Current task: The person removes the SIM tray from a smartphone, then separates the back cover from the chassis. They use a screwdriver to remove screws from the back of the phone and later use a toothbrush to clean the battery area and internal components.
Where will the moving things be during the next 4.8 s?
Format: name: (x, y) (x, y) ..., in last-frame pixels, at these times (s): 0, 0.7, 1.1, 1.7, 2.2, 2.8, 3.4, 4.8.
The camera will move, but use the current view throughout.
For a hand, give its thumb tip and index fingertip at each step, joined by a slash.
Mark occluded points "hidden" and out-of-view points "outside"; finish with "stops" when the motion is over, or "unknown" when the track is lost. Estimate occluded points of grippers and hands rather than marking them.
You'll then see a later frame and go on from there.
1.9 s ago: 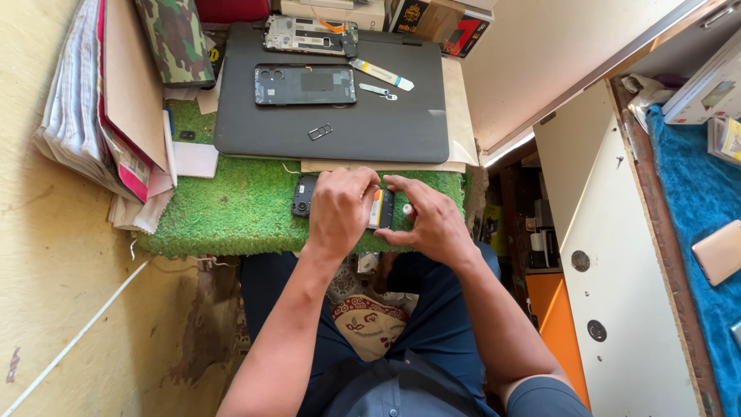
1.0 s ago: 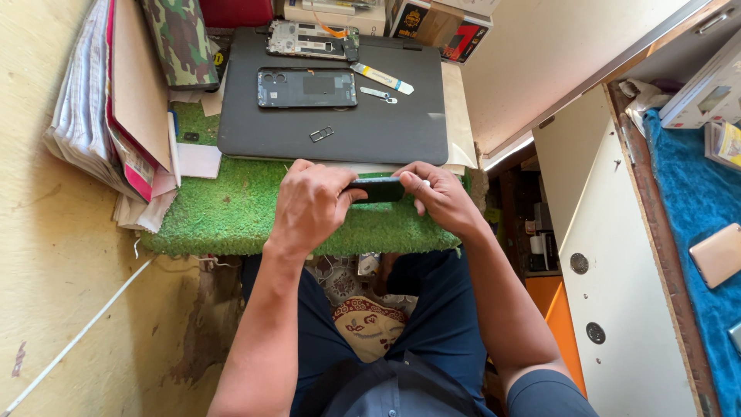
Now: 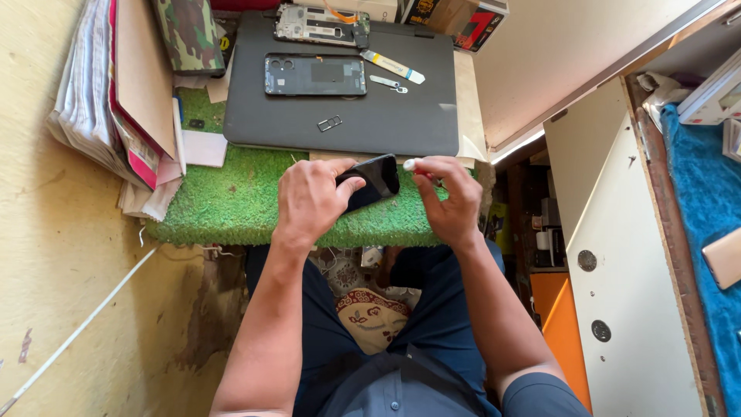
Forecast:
red and white screwdriver: (421, 171) (414, 183) (422, 183) (428, 160) (431, 167) (428, 164) (428, 172) (436, 169)
left hand: (365, 183)/(354, 162) (344, 200)/(351, 194) (362, 217)/(362, 191) (380, 230)/(379, 175) (375, 234)/(380, 182) (375, 235)/(383, 186) (378, 233)/(393, 185) (367, 182)/(361, 177)
right hand: (416, 172)/(416, 161) (411, 187)/(410, 174) (405, 191)/(409, 184) (422, 172)/(408, 150) (430, 164)/(438, 154) (427, 158)/(432, 145) (430, 158)/(442, 147) (427, 182)/(410, 169)

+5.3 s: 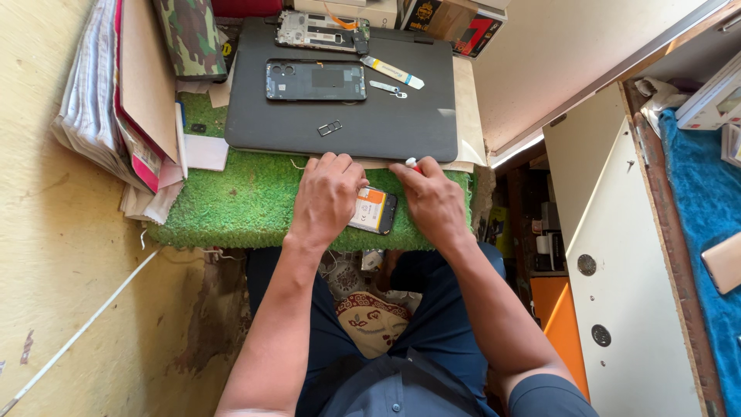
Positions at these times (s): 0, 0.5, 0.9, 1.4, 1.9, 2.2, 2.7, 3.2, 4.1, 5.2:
red and white screwdriver: (416, 168) (414, 170) (411, 165) (409, 165) (397, 166) (387, 163) (400, 80) (369, 45) (401, 175) (386, 186)
left hand: (363, 178)/(358, 181) (367, 182)/(362, 181) (368, 182)/(361, 183) (368, 182)/(361, 184) (369, 182)/(361, 183) (367, 182)/(360, 182) (352, 134)/(347, 139) (341, 51)/(346, 58) (382, 239)/(378, 188) (377, 235)/(372, 182)
right hand: (402, 178)/(394, 165) (398, 178)/(396, 168) (396, 179)/(391, 173) (393, 182)/(395, 180) (392, 185)/(387, 181) (396, 182)/(394, 177) (386, 105)/(391, 101) (346, 60)/(349, 58) (395, 219)/(391, 191) (395, 223)/(384, 201)

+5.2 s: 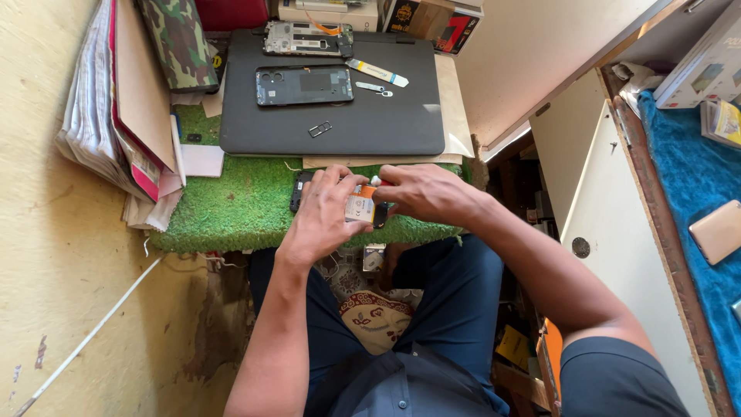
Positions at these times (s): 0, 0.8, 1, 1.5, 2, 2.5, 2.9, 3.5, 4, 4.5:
red and white screwdriver: (377, 183) (386, 171) (408, 171) (419, 172) (411, 178) (417, 148) (360, 57) (408, 159) (431, 171) (416, 130)
small black plastic speaker cover: (381, 213) (391, 208) (395, 205) (398, 208) (363, 180) (356, 179) (356, 174) (377, 188) (385, 188) (364, 182)
left hand: (372, 231)/(364, 180) (376, 234)/(369, 183) (394, 238)/(386, 183) (402, 233)/(399, 182) (377, 209)/(356, 160) (373, 205)/(346, 159) (376, 200)/(345, 156) (381, 205)/(387, 162) (388, 192)/(385, 182) (368, 183)/(370, 170)
right hand: (389, 219)/(377, 198) (397, 204)/(392, 191) (405, 198)/(404, 193) (410, 198)/(406, 192) (393, 208)/(394, 196) (396, 182)/(404, 180) (336, 82)/(340, 77) (387, 183)/(393, 186) (397, 191)/(399, 179) (412, 140)/(401, 110)

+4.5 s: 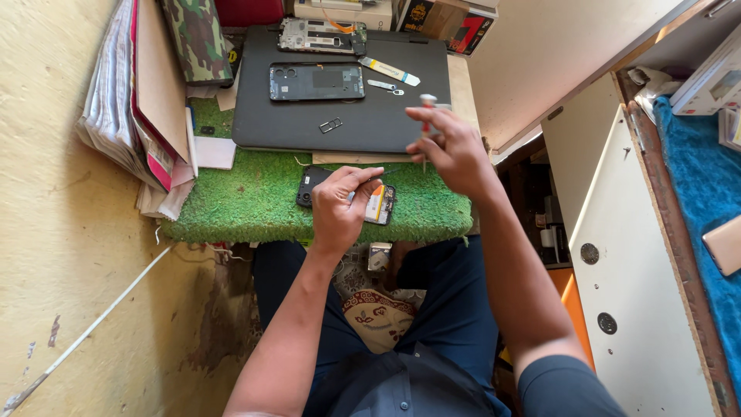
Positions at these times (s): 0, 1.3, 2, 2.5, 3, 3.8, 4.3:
red and white screwdriver: (426, 130) (371, 91) stops
small black plastic speaker cover: (373, 180) (361, 177) (370, 169) (369, 166) (372, 164) (367, 176) (359, 176)
left hand: (377, 181)/(379, 168) (369, 178)/(368, 164) (368, 175)/(367, 162) (366, 175)/(364, 162) (365, 174)/(364, 160) (368, 178)/(366, 174) (365, 176)/(362, 170)
right hand: (423, 139)/(412, 110) (681, 375)/(687, 360) outside/(726, 410) (719, 416)/(719, 394) (720, 387)/(716, 360) (404, 185)/(385, 165) (410, 172)/(396, 156)

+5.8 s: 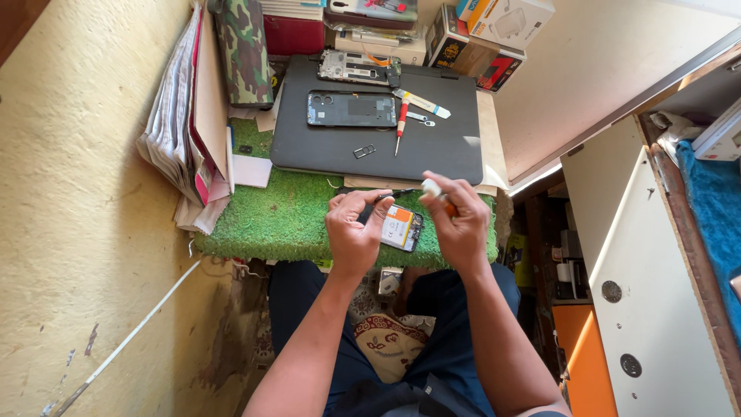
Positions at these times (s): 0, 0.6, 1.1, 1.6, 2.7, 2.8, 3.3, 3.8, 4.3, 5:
small black plastic speaker cover: (395, 193) (396, 208) (393, 207) (389, 209) (399, 221) (402, 224) (401, 221) (417, 216) (419, 219) (425, 218)
orange and white toothbrush: (445, 197) (449, 192) (454, 212) (443, 215) (458, 221) (443, 230) (447, 230) (473, 223) (462, 229) (478, 239)
left hand: (393, 200)/(388, 194) (401, 217)/(393, 199) (401, 214)/(392, 197) (401, 215)/(396, 199) (405, 228)/(407, 212) (405, 232)/(412, 217) (405, 227)/(408, 214) (414, 221)/(418, 207) stops
right hand: (427, 197)/(430, 179) (424, 201)/(425, 182) (430, 208)/(419, 189) (425, 209)/(409, 196) (429, 219)/(416, 210) (416, 232)/(399, 224) (422, 233)/(406, 224) (442, 218)/(456, 195) (431, 222)/(433, 212) (441, 224)/(447, 215)

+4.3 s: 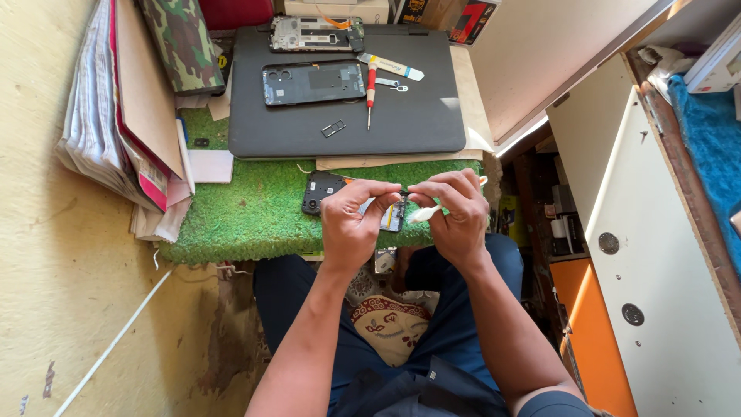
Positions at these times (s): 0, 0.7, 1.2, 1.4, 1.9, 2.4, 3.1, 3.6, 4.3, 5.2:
small black plastic speaker cover: (401, 193) (407, 193) (408, 197) (411, 196) (404, 185) (263, 187) stops
orange and white toothbrush: (447, 199) (465, 208) (460, 209) (462, 208) (458, 205) (456, 181) (394, 115) (390, 109) stops
left hand: (395, 194)/(396, 184) (397, 199)/(399, 185) (399, 201)/(398, 194) (402, 203)/(400, 193) (380, 191)/(388, 179) (255, 189)/(252, 173) (375, 233)/(385, 193) (360, 229)/(381, 199) (372, 227)/(382, 197) (373, 228)/(382, 195)
right hand: (414, 195)/(414, 185) (425, 196)/(430, 186) (425, 200)/(426, 191) (431, 203)/(428, 190) (420, 193)/(428, 172) (438, 184)/(436, 151) (396, 133)/(377, 108) (403, 202)/(400, 194) (398, 223)/(393, 211) (399, 219)/(396, 208)

